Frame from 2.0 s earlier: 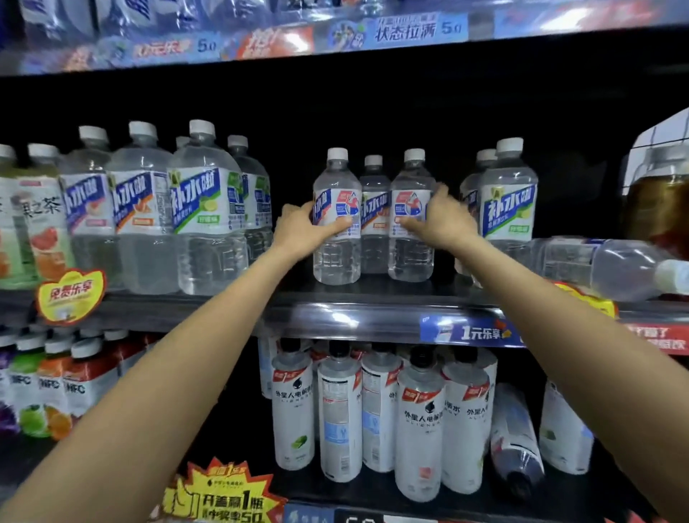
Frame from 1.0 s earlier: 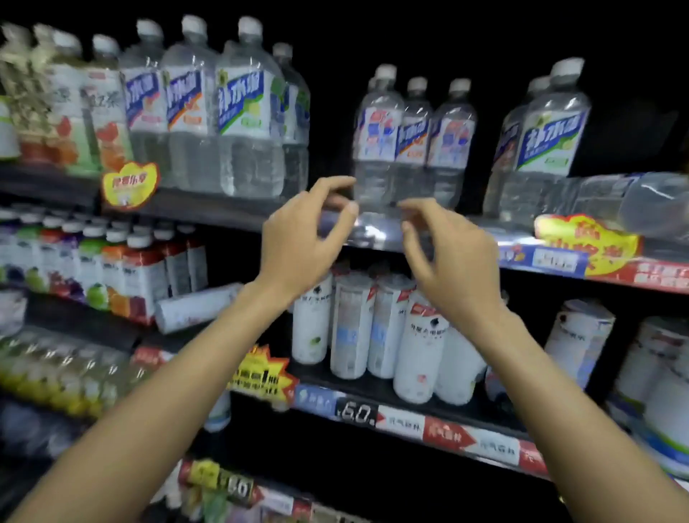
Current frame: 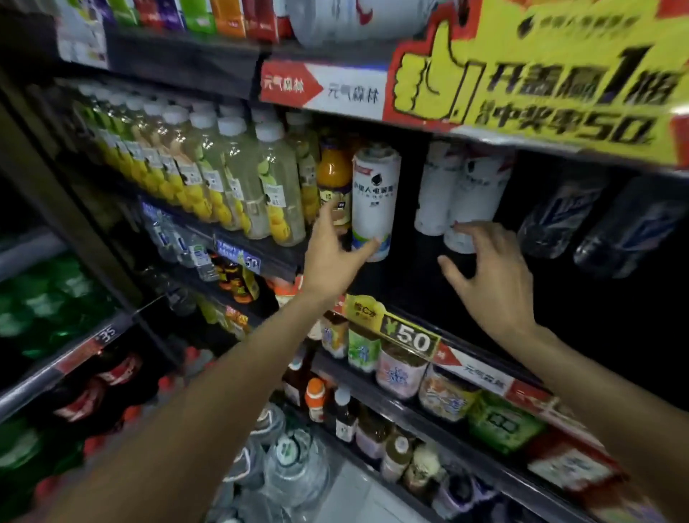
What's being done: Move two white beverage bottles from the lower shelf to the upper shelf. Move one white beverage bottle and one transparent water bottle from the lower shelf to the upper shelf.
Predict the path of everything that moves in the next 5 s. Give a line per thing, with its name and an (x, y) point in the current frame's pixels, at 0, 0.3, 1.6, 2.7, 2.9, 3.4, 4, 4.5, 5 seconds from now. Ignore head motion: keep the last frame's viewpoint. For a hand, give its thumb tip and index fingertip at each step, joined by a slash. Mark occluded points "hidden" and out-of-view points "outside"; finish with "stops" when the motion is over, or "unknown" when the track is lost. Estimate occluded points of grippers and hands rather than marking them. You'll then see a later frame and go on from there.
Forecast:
white bottle with blue-green band: (375, 201) (375, 201) (320, 130) outside outside outside outside stops
white bottle with red fruit picture: (477, 197) (477, 197) (520, 248) outside outside outside outside stops
left hand: (385, 234)/(336, 194) (396, 215)/(339, 167) (390, 182)/(299, 59) outside outside outside (481, 33)/(483, 69) (431, 230)/(420, 209) (452, 207)/(401, 164)
right hand: (444, 257)/(457, 232) (458, 239)/(474, 208) (487, 325)/(591, 111) outside outside outside (678, 132)/(614, 111) (484, 276)/(485, 252) (534, 231)/(604, 196)

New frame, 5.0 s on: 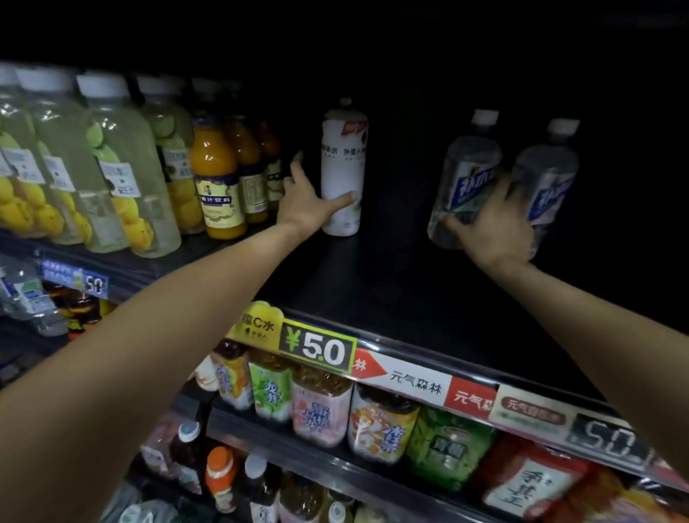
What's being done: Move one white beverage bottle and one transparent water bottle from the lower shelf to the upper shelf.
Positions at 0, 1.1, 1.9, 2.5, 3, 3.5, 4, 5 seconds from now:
white bottle with lime picture: (343, 170) (349, 195) hidden outside outside stops
clear water bottle with blue label: (466, 181) (478, 214) hidden hidden hidden hidden hidden hidden
left hand: (357, 194)/(297, 153) (400, 227)/(337, 182) unknown
right hand: (443, 212)/(500, 170) (451, 272)/(512, 184) unknown

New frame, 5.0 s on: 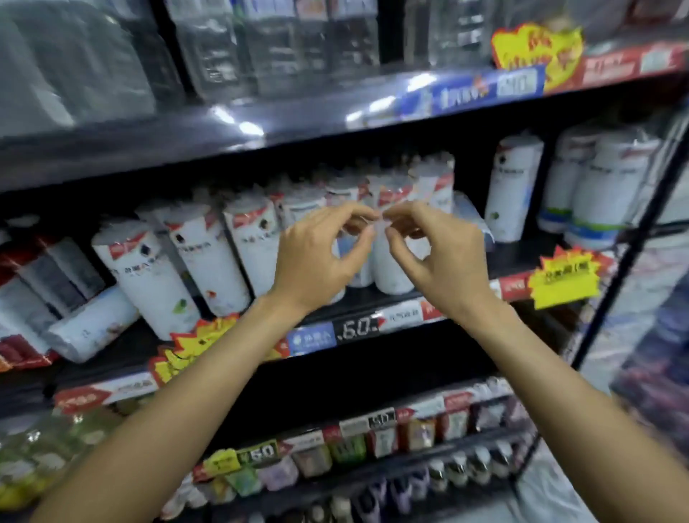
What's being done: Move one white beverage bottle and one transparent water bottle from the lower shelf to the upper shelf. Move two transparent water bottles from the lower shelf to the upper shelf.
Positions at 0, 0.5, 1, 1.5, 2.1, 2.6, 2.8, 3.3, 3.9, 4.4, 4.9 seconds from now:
clear water bottle with white and blue label: hidden hidden (461, 302) (461, 302) (450, 300) (460, 315) (478, 329) (577, 349) (672, 89) outside outside
clear water bottle with green and blue label: hidden hidden (485, 299) (485, 299) (472, 287) (493, 314) (514, 328) (623, 357) outside outside outside
left hand: (369, 220)/(372, 213) (495, 323)/(499, 318) (462, 346)/(460, 335) (452, 308)/(432, 284) (451, 299)/(420, 273) (463, 318)/(433, 294) (481, 344)/(449, 311) (586, 376)/(533, 317) (645, 99)/(580, 72) outside outside
right hand: (390, 223)/(385, 211) (533, 327)/(525, 316) (505, 349)/(500, 334) (469, 301)/(472, 283) (454, 282)/(482, 259) (474, 312)/(493, 289) (493, 334)/(512, 310) (599, 372)/(590, 327) (684, 134)/(643, 125) outside outside

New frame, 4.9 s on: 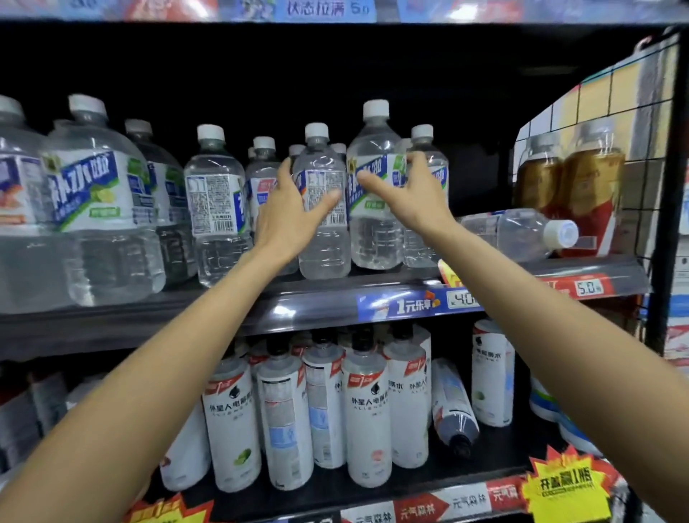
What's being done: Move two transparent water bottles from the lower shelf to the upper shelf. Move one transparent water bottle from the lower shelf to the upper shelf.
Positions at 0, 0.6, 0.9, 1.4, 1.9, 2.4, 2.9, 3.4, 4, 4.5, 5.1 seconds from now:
clear water bottle with peach label: (322, 490) (322, 490) (322, 490) (322, 490) (322, 490) (322, 490) (311, 463) (325, 512) outside (463, 376) (317, 156)
clear water bottle with green and blue label: (377, 185) (365, 200) stops
left hand: (342, 189)/(288, 156) (345, 228)/(282, 154) (338, 220)/(286, 160) (342, 328)/(356, 325) outside outside (322, 480)/(286, 450) outside/(313, 499) outside (484, 381)/(445, 346) (322, 209)/(282, 142)
right hand: (358, 173)/(393, 163) (346, 180)/(391, 154) (362, 207)/(386, 168) (393, 340)/(390, 329) outside outside (323, 492)/(334, 450) outside/(338, 485) outside (471, 384)/(459, 342) (315, 168)/(324, 152)

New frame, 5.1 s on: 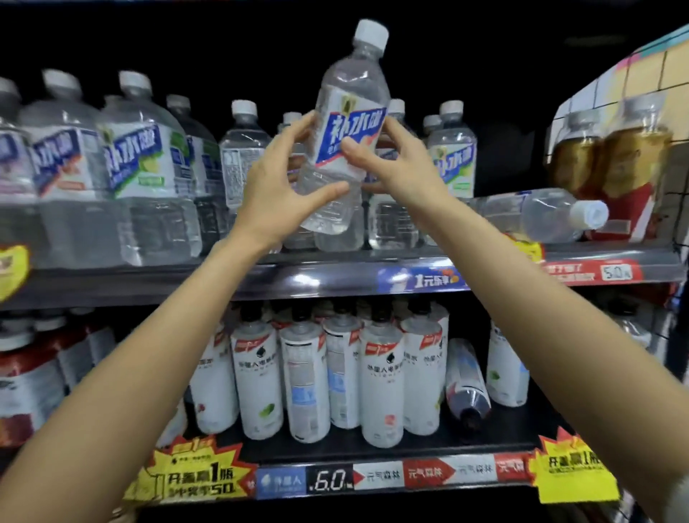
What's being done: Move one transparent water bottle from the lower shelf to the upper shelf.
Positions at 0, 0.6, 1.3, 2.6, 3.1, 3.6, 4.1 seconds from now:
clear water bottle with peach label: (344, 132) (318, 177) (307, 177) stops
clear water bottle with blue label: (538, 216) (538, 216) (538, 216) (539, 167) (516, 167) (485, 174) (490, 161)
clear water bottle with green and blue label: hidden hidden hidden (548, 220) (548, 220) (548, 220) (531, 213)
left hand: (347, 183)/(312, 117) (335, 213)/(289, 129) (311, 216)/(286, 159) (548, 191)/(524, 130) (519, 150)/(495, 111) (471, 160)/(462, 125) (499, 195)/(504, 168)
right hand: (341, 142)/(351, 128) (310, 175)/(334, 144) (310, 206)/(329, 162) (556, 161)/(560, 129) (507, 183)/(537, 135) (481, 175)/(501, 136) (511, 221)/(520, 182)

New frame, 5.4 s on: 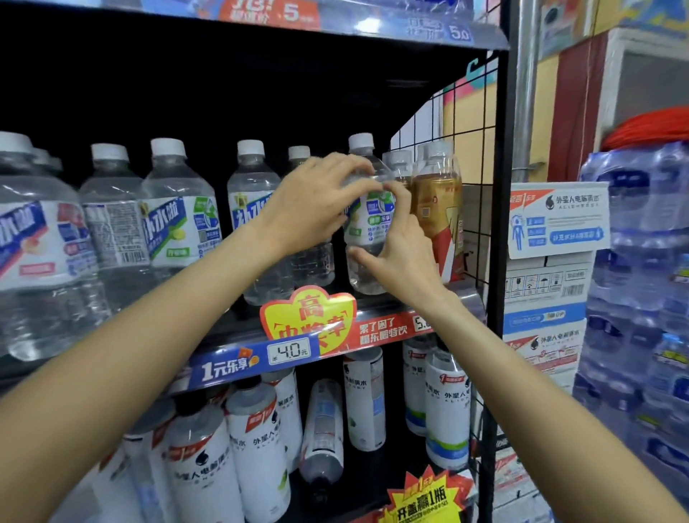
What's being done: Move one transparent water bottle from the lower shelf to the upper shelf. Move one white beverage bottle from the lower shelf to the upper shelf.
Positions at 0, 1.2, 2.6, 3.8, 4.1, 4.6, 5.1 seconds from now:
white bottle with black cap: (323, 434) (323, 434) (331, 454) (331, 420) (331, 420) hidden hidden
left hand: (345, 208)/(371, 176) (344, 225)/(345, 193) (333, 497)/(305, 414) outside/(259, 520) outside outside outside
right hand: (350, 244)/(386, 183) (357, 245)/(359, 218) (326, 482)/(333, 414) (292, 503)/(285, 485) outside outside outside

